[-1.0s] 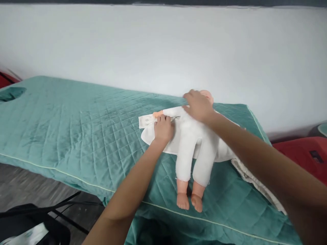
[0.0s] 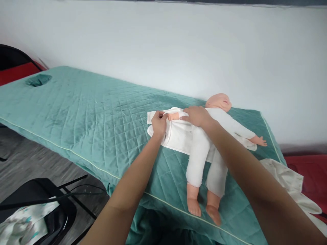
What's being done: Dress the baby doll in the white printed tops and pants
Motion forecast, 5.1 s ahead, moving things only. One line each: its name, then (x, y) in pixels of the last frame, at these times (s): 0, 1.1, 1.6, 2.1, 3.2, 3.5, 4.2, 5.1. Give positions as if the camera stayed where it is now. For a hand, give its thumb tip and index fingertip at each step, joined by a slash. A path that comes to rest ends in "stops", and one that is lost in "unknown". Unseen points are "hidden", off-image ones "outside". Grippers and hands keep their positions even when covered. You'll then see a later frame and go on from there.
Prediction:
baby doll: (211, 136) (208, 134) (203, 132) (198, 133) (196, 136) (196, 136) (196, 136) (191, 133)
white printed baby top: (181, 134) (184, 129) (185, 125) (192, 121) (190, 128) (190, 128) (189, 127) (188, 124)
left hand: (165, 115)/(166, 115) (174, 119)/(172, 117) (198, 110)/(200, 109) (212, 134)/(208, 132) (165, 137)/(166, 132) (157, 124)/(154, 114) (151, 122)/(151, 115) (238, 132)/(238, 131)
right hand: (181, 116)/(184, 115) (232, 126)/(232, 124) (224, 126)/(223, 121) (213, 128)/(214, 118) (214, 128)/(216, 121) (214, 122)/(213, 116) (204, 110)/(203, 106) (238, 136)/(235, 136)

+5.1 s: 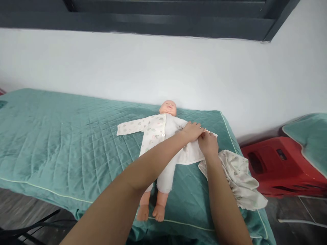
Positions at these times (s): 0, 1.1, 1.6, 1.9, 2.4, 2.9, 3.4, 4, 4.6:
baby doll: (163, 140) (156, 139) (156, 141) (156, 140) (158, 143) stops
white printed baby top: (161, 131) hidden hidden (174, 141) (161, 136) (162, 132) (154, 134) (159, 133) (157, 136)
white garment with teal print: (15, 242) (15, 242) (15, 242) (15, 242) (15, 242) (15, 242) (15, 242) outside outside
left hand: (200, 132)/(201, 131) (184, 128)/(188, 127) (184, 129)/(187, 127) (186, 130)/(187, 127) (180, 112)/(180, 113) (171, 121)/(178, 119) outside outside outside

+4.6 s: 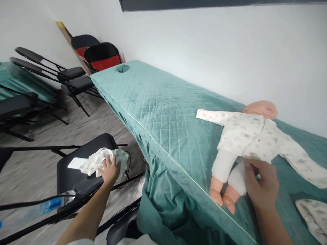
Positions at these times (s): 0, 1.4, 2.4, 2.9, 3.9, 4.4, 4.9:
white printed baby pants: (314, 218) (314, 218) (314, 218) (314, 218) (314, 218) outside outside
white garment with teal print: (100, 162) (114, 152) stops
left hand: (119, 161)/(115, 156) (158, 145)/(156, 138) (233, 150)/(239, 146) (230, 142)/(228, 142) (207, 129)/(200, 131) (214, 144)/(210, 144) (209, 138)/(208, 131)
right hand: (246, 165)/(244, 161) (265, 165)/(263, 160) (246, 163)/(258, 150) (249, 162)/(253, 160) (315, 192)/(307, 193) (326, 243)/outside (307, 210)/(316, 203)

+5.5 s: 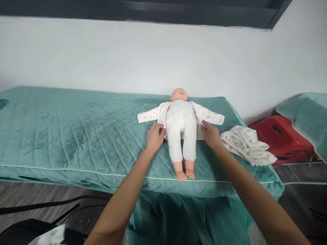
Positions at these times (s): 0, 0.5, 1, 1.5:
baby doll: (181, 123) (181, 123) (181, 121) (181, 115)
left hand: (165, 129)/(165, 130) (151, 123)/(153, 123) (169, 115)/(172, 117) (169, 107)/(173, 108)
right hand: (202, 126)/(199, 125) (205, 121)/(205, 122) (194, 115)/(190, 117) (194, 109)/(193, 110)

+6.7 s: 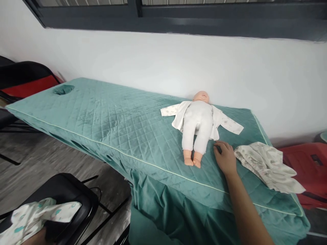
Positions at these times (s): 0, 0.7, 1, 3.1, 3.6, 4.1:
white printed baby pants: (267, 165) (267, 165) (267, 165) (261, 163) (243, 141) (233, 134)
white garment with teal print: hidden (34, 229) (33, 229) (49, 225) (58, 210) (58, 210)
right hand: (215, 147)/(213, 145) (226, 163)/(225, 158) (226, 164)/(225, 159) (239, 164)/(239, 164) (265, 121)/(261, 130) (288, 106)/(257, 83)

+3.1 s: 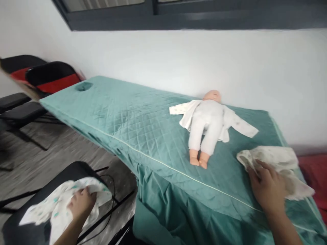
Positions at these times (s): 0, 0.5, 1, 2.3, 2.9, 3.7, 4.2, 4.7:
white printed baby pants: (276, 170) (255, 143) (245, 135) (202, 154) (198, 147) (209, 153) (196, 174) (198, 170)
white garment with teal print: (66, 204) (74, 192) stops
left hand: (93, 190)/(89, 187) (218, 171)/(222, 152) (255, 94)/(250, 102) (209, 90)/(213, 99) (203, 114)/(209, 118) (209, 146)/(213, 140) (207, 159)/(206, 156) (215, 161)/(216, 157)
right hand: (249, 169)/(249, 169) (284, 124)/(278, 133) (315, 106)/(277, 79) (209, 133)/(203, 128) (207, 138)/(201, 138) (229, 124)/(218, 121) (210, 166)/(207, 159) (218, 162)/(217, 155)

